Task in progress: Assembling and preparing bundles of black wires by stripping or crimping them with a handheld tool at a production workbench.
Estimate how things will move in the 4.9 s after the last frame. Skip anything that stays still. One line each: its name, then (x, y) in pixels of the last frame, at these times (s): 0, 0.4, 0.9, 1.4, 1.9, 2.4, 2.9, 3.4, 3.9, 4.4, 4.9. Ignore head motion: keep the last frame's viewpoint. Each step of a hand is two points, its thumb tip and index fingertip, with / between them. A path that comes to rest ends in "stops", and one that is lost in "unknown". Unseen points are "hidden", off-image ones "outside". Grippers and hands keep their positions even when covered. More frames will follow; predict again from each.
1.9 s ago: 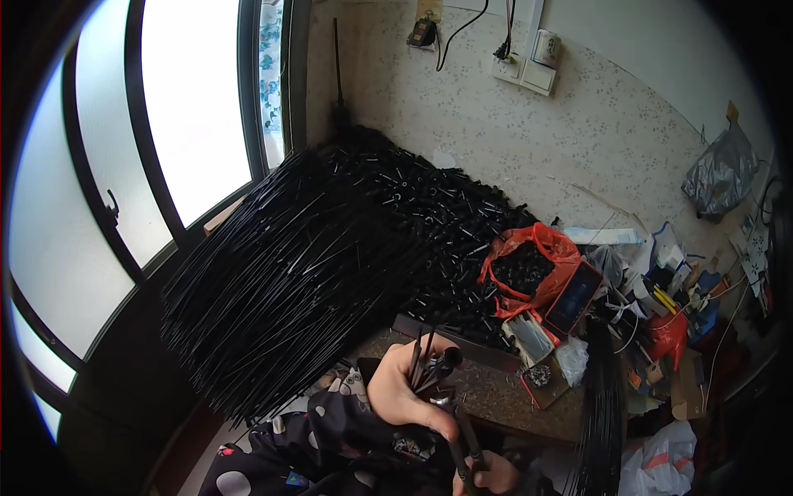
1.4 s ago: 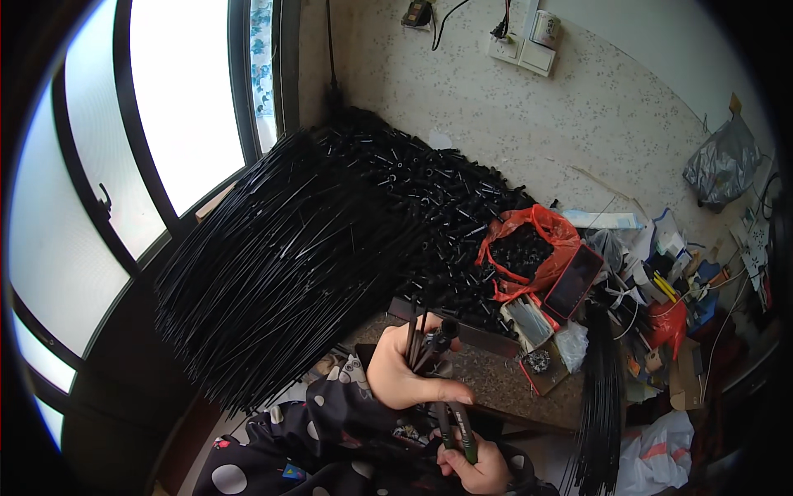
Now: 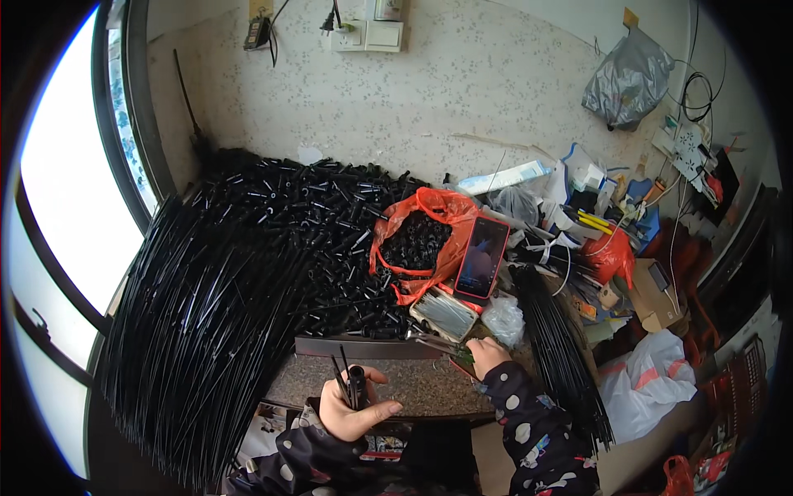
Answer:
green-handled pincers: (449, 350) (491, 346) (482, 395) (393, 451) (398, 460) (393, 455) (423, 388) (444, 378) (437, 382) stops
bundle of black ribs with a tubular hub: (353, 386) (399, 406) (383, 433) (259, 403) (326, 410) (297, 405) (305, 412) (180, 429) (472, 434) (417, 425) (440, 391)
left hand: (399, 406)/(383, 383) (439, 437)/(422, 392) (427, 455)/(395, 396) (325, 451)/(311, 376) (372, 437)/(349, 405) (366, 444)/(338, 414) (353, 429)/(329, 415) (134, 415)/(158, 416) (376, 430)/(394, 439) (417, 438)/(409, 427) (405, 262)/(400, 256)
right hand: (475, 357)/(473, 346) (432, 397)/(441, 383) (398, 446)/(416, 430) (411, 480)/(408, 465) (420, 485)/(399, 480) (395, 476)/(395, 459) (434, 419)/(446, 398) (455, 402)/(472, 380) (601, 429)/(576, 401) (432, 431)/(425, 415) (481, 354)/(474, 342)

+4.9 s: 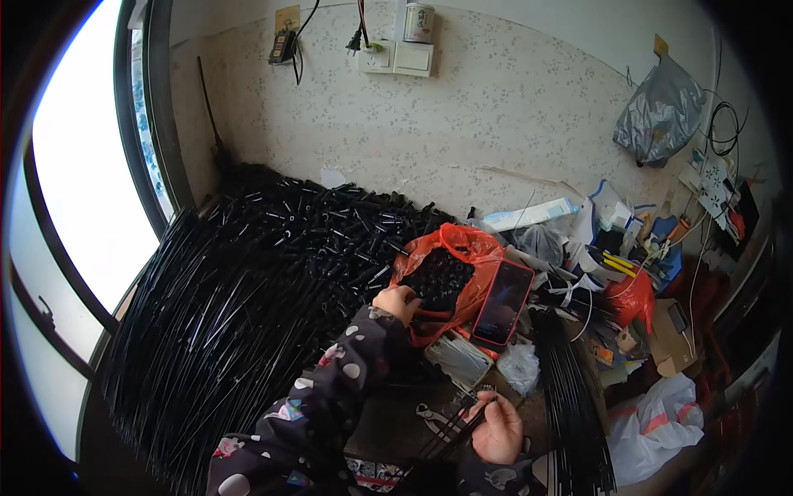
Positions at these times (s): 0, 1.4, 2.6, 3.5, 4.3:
bundle of black ribs with a tubular hub: (444, 444) outside (408, 488) outside outside
small round black plastic cap: hidden outside (418, 475) (410, 491) (395, 495)
left hand: (419, 305)/(414, 298) outside/(369, 490) (400, 488)/(398, 477) (386, 495)/(390, 486) outside/(387, 486)
right hand: (488, 410)/(483, 398) outside/(386, 487) (417, 484)/(421, 465) outside/(410, 478) outside/(403, 483)

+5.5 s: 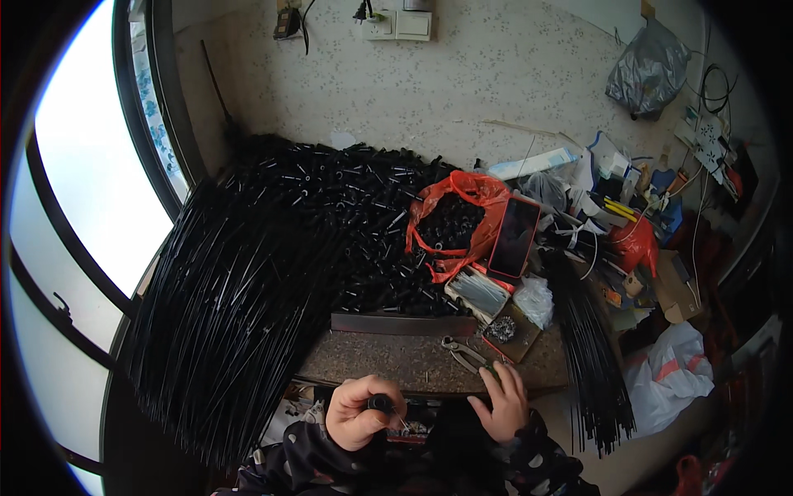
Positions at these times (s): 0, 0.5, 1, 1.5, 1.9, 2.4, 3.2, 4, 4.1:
green-handled pincers: (475, 361) (444, 402) (433, 433) (441, 430) (451, 408) (448, 420) (450, 423) stops
bundle of black ribs with a tubular hub: (379, 407) (346, 395) (348, 414) (349, 401) (347, 393) (352, 392) (391, 383) (401, 384) (404, 386)
small round black plastic cap: (379, 403) (369, 401) (359, 399) (349, 396) (345, 388) (350, 387) (389, 378) (401, 381) (403, 383)
left hand: (382, 415)/(402, 407) (335, 357)/(376, 347) (335, 381)/(376, 359) (383, 397)/(387, 368) (406, 433)/(379, 367) (408, 435)/(384, 367) (441, 402)/(422, 375) (450, 393)/(431, 362) (451, 393)/(433, 363)
right hand: (480, 400)/(486, 383) (472, 437)/(476, 424) (466, 459)/(467, 441) (457, 462)/(456, 454) (444, 442)/(442, 425) (460, 456)/(454, 430) (460, 452)/(445, 415) (458, 453)/(450, 435) (453, 453)/(446, 437)

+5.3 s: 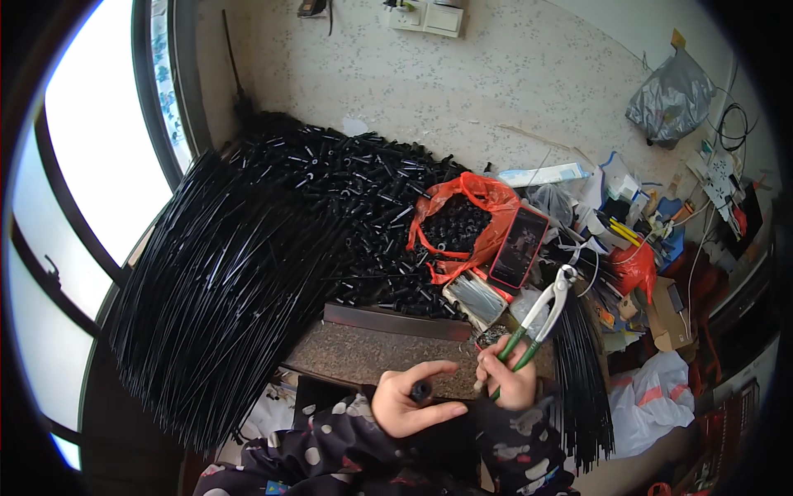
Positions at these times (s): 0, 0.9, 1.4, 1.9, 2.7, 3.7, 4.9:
green-handled pincers: (535, 325) (512, 379) (510, 373) (522, 389) (429, 440) (446, 371) (447, 383)
bundle of black ribs with a tubular hub: (420, 393) (414, 413) (414, 408) (413, 408) (376, 394) (329, 377) hidden
small round black plastic cap: (420, 391) (414, 411) (413, 406) (413, 406) (375, 390) (328, 376) hidden
left hand: (458, 408)/(452, 369) (462, 431)/(445, 373) (462, 430)/(437, 363) (457, 438)/(442, 364) (422, 408)/(407, 381) (366, 377)/(365, 342) (269, 333)/(250, 305)
right hand: (484, 359)/(493, 349) (434, 417)/(453, 397) (435, 409)/(453, 392) (437, 403)/(458, 390) (442, 465)/(427, 450) (455, 386)/(470, 370) (621, 358)/(631, 346)

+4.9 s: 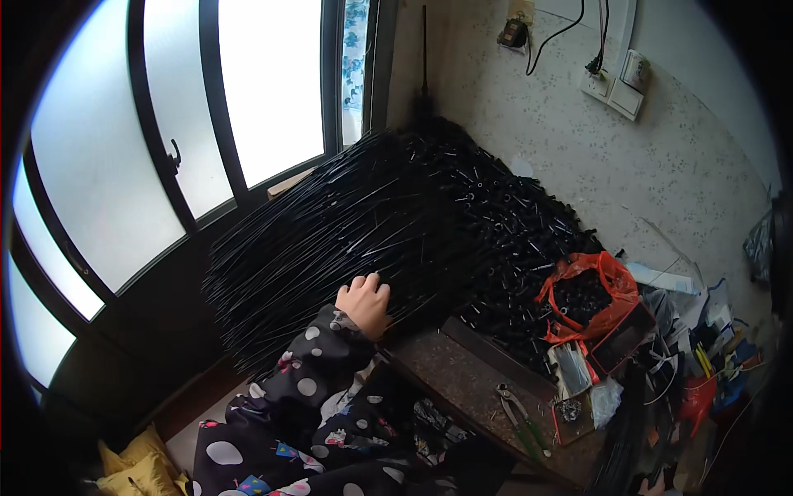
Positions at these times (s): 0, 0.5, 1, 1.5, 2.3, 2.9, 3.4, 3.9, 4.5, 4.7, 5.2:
bunch of loose thin black ribs: hidden hidden (354, 220) (580, 165) (528, 305) (531, 312) (545, 316) (582, 346) (499, 396) (509, 376) (498, 388)
left hand: (390, 317)/(385, 285) (346, 267)/(343, 264) (353, 253)/(340, 251) (563, 203)/(549, 208) (480, 328)/(474, 326) (350, 246)/(340, 246) (551, 340)/(551, 342) (567, 391)/(574, 387) (476, 426)/(495, 408) (483, 421)/(504, 400) (468, 437)/(488, 438)
right hand: (647, 473)/(660, 466) (618, 475)/(631, 470) (514, 434)/(523, 423) (520, 436)/(526, 421) (500, 421)/(500, 405) (504, 421)/(504, 406) (499, 414)/(513, 398) (500, 439)/(501, 424) (590, 370)/(549, 355) (574, 416)/(522, 399) (553, 366)/(543, 360)

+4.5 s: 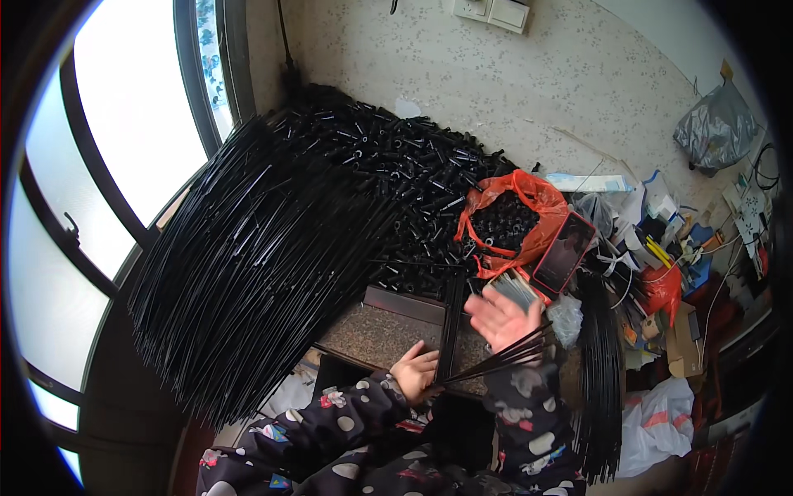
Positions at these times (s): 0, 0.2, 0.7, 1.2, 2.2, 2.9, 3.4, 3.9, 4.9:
bunch of loose thin black ribs: (449, 353) (449, 332) (446, 343) (444, 339) (455, 318) (449, 326) (445, 331) stops
short thin silver wire: hidden hidden hidden hidden (507, 301) (503, 374) (499, 379) (490, 386) (452, 374)
left hand: (439, 388)/(450, 365) (443, 383)/(455, 355) (436, 402)/(456, 397) (436, 401)/(456, 389) (477, 377)/(491, 365) unknown
right hand: (536, 301)/(486, 296) (534, 357)/(471, 353) (494, 306)/(484, 300) (444, 403)/(442, 376) (517, 312)/(516, 302) (522, 393)/(519, 378) (522, 389)/(514, 377) (509, 398)/(501, 386) (482, 384)/(476, 369)

